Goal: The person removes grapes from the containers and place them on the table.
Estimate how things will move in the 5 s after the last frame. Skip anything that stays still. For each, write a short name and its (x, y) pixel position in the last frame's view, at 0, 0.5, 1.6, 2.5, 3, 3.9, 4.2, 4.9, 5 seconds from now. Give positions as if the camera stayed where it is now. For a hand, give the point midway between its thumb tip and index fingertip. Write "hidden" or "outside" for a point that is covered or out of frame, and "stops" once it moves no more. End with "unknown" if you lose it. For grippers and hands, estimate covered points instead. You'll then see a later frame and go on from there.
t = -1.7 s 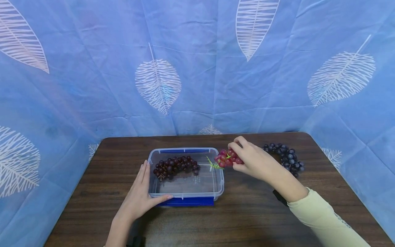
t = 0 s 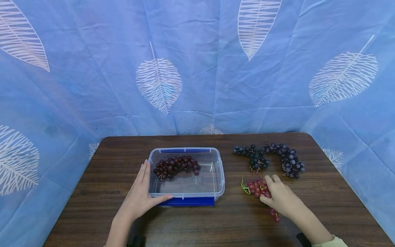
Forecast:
right hand: (267, 187) (266, 191) (257, 183) (227, 168) (198, 167) (180, 168) (177, 169) (171, 173) (170, 173)

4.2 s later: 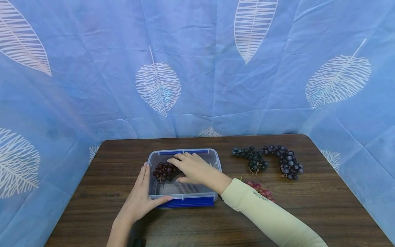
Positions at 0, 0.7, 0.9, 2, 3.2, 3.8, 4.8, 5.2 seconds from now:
dark maroon grape bunch: (173, 169) (173, 169) (173, 169) (175, 173) (178, 177) (178, 172) (187, 161) (196, 157)
right hand: (177, 171) (170, 175) (169, 175) (174, 174) (175, 176) (179, 171) (191, 156) (201, 152)

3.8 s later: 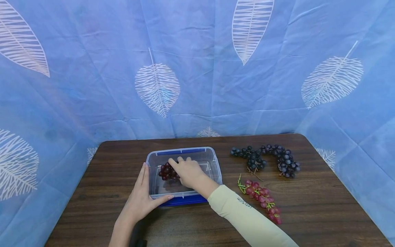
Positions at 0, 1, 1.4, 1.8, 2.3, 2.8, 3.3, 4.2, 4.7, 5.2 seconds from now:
dark maroon grape bunch: (178, 172) (186, 160) (195, 156) (211, 150) (235, 151) (259, 155) (277, 161) (291, 179) (294, 188) (296, 192)
right hand: (179, 170) (190, 155) (200, 151) (215, 146) (239, 146) (264, 150) (282, 156) (296, 174) (300, 183) (301, 189)

